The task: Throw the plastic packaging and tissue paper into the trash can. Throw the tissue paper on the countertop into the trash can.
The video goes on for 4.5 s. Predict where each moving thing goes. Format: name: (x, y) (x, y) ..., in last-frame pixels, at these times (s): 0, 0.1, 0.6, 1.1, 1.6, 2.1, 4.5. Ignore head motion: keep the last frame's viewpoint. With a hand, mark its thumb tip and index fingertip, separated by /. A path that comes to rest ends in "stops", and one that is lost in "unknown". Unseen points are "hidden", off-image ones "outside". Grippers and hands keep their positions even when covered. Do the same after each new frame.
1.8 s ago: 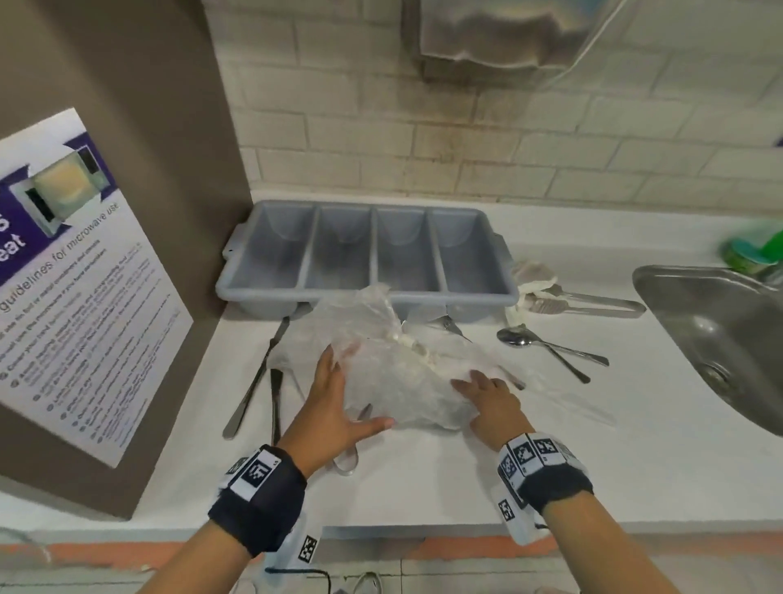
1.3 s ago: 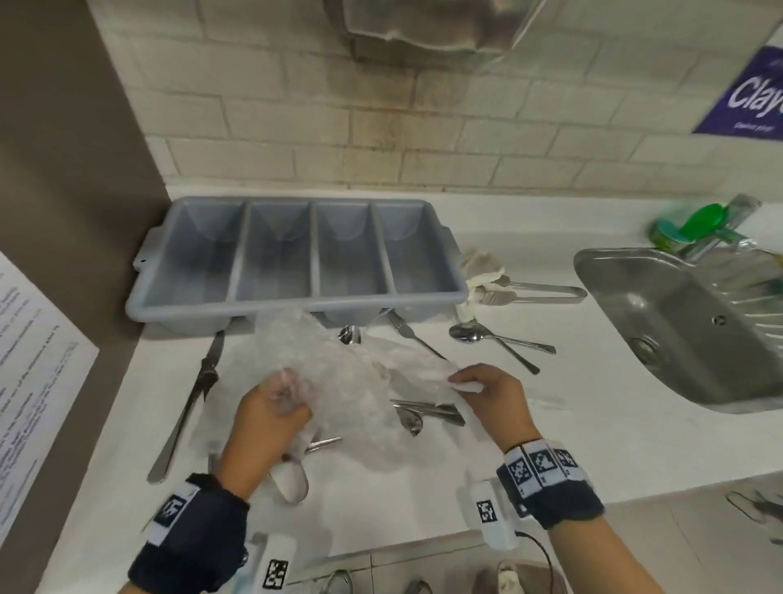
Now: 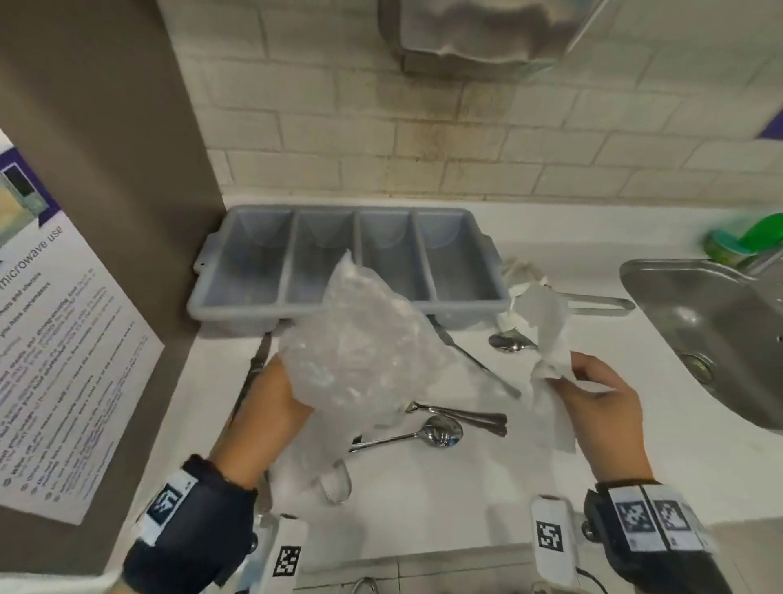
clear plastic packaging: (361, 355) (412, 411) (400, 438) (464, 413) outside outside hidden
white tissue sheet: (547, 355) (565, 378) (535, 398) (596, 467) outside outside hidden
left hand: (318, 392)/(321, 385) (370, 400)/(384, 397) (372, 396)/(367, 419) (419, 380)/(429, 371) outside outside unknown
right hand: (543, 371)/(546, 362) (563, 392)/(565, 383) (543, 412)/(552, 395) (622, 476)/(616, 462) outside outside unknown

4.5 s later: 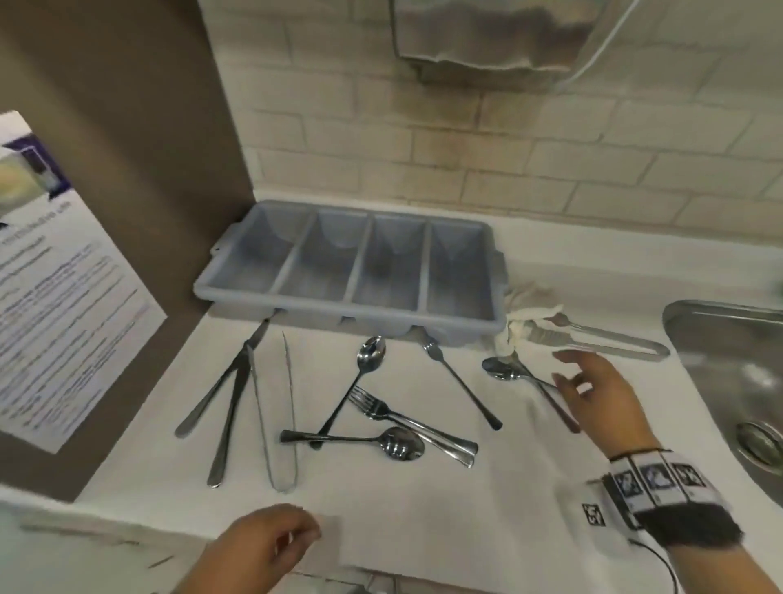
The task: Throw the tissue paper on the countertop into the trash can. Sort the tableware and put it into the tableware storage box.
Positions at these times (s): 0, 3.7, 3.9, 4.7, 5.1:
metal spoon: (363, 441) (363, 441) (368, 441) (366, 395) (333, 263)
metal fork: (414, 424) (414, 424) (414, 424) (406, 370) (450, 292)

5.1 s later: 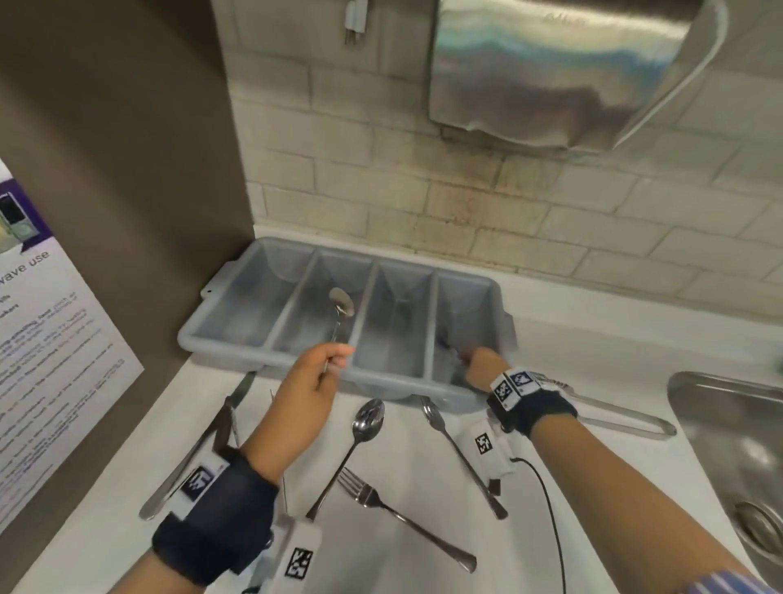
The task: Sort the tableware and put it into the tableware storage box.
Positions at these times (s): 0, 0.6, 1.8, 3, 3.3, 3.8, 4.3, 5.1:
metal spoon: (338, 323) (403, 331) (392, 329) stops
metal spoon: (349, 452) (349, 452) (349, 452) (365, 435) (369, 432) (370, 451) (237, 391) (391, 324)
metal spoon: (548, 436) (548, 436) (548, 436) (548, 436) (531, 444) (476, 421) (385, 321) (390, 327)
metal fork: (404, 518) (404, 518) (333, 537) (456, 347) stops
metal fork: (461, 456) (461, 456) (467, 331) (455, 347) stops
left hand: (336, 365)/(354, 347) (399, 364)/(396, 371) (344, 532)/(368, 527) (456, 360)/(474, 350) (361, 445)/(366, 439) (346, 475)/(336, 476) (209, 418)/(213, 420) (392, 356)/(392, 352)
right hand: (465, 362)/(463, 358) (470, 412)/(462, 389) (473, 354)/(461, 349) (561, 470)/(557, 422) (559, 459)/(554, 454) (504, 443)/(497, 461) (373, 338)/(376, 339) (498, 455)/(513, 430)

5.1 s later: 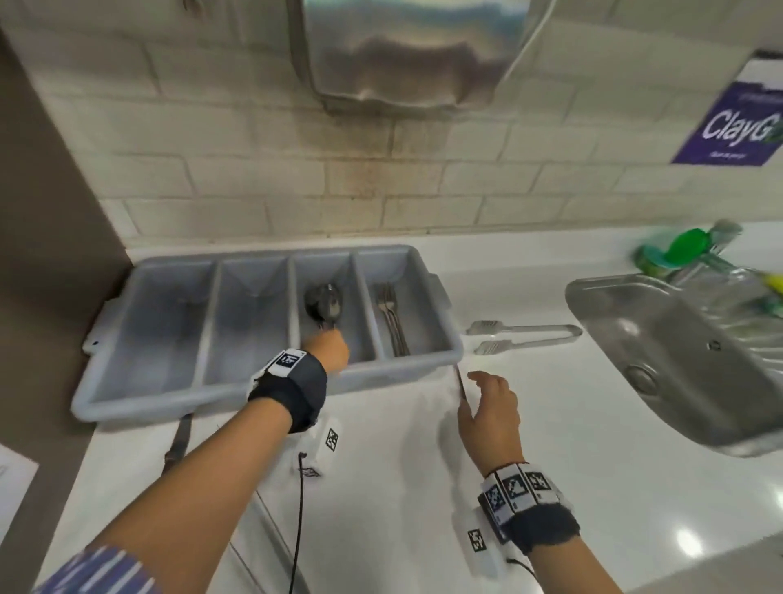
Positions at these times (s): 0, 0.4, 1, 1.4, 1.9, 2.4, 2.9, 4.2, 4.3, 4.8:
metal fork: (461, 386) (460, 376) (452, 386) (322, 398) (346, 272) (401, 305) (387, 313) (392, 319) stops
slim metal tongs: (257, 545) (254, 541) (249, 536) (211, 541) (150, 319) (180, 327) (175, 338) stops
table knife: (177, 447) (177, 447) (177, 447) (177, 447) (177, 447) (177, 447) (129, 499) (260, 316) (262, 323) (259, 334)
left hand: (339, 347)/(337, 343) (302, 365)/(323, 344) (290, 524)/(198, 480) (233, 575)/(164, 504) (168, 357)/(132, 309) (188, 349)/(179, 332) (162, 494)/(144, 501) (261, 348)/(253, 334) (269, 365)/(260, 356) (233, 412)/(264, 400)
right hand: (465, 403)/(471, 376) (461, 391)/(462, 384) (454, 406)/(463, 420) (356, 415)/(361, 430) (358, 292)/(355, 296) (393, 305)/(403, 320) (394, 327)/(384, 316) (411, 471)/(417, 421) (410, 471)/(417, 421) (499, 362)/(488, 356)

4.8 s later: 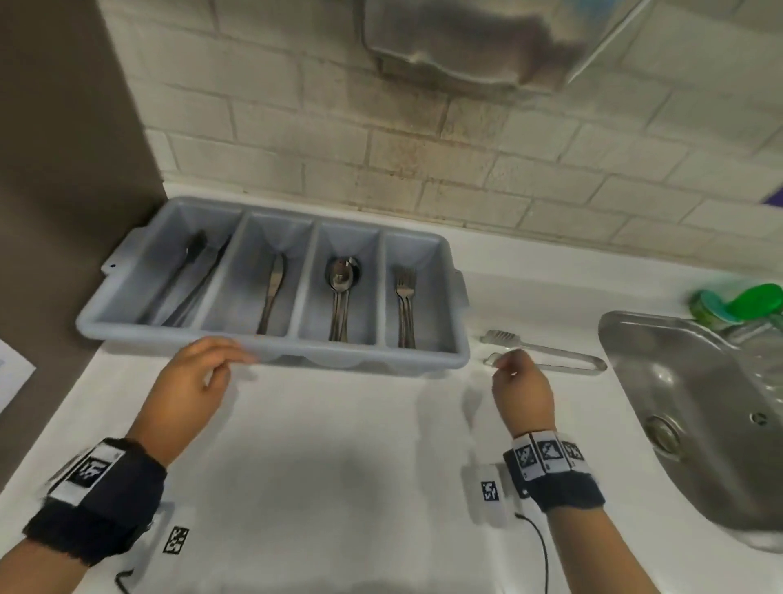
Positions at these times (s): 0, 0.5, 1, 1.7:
slotted metal tongs: (547, 355) (527, 362) (473, 363) (176, 195)
table knife: hidden (141, 419) (145, 407) outside
left hand: (222, 363)/(254, 358) (125, 466)/(146, 435) (141, 429)/(141, 412) (23, 461)/(37, 462)
right hand: (506, 377)/(496, 368) (498, 367)/(515, 361) (456, 331)/(464, 339) (142, 192)/(181, 212)

